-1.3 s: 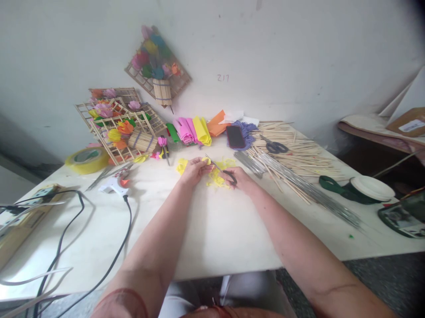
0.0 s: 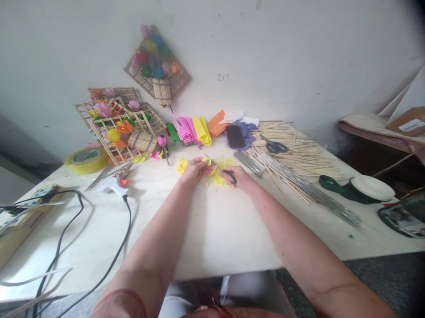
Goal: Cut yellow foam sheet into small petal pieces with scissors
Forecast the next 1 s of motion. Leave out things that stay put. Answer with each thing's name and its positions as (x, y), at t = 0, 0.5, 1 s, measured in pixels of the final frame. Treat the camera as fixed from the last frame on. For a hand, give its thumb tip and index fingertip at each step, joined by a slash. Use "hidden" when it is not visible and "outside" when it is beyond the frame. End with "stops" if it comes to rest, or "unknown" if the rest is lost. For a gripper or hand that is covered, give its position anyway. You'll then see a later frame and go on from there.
black-handled scissors: (224, 172) (229, 166) (234, 164)
right hand: (217, 175)/(224, 179) (223, 169)/(228, 173) (226, 164)/(231, 168)

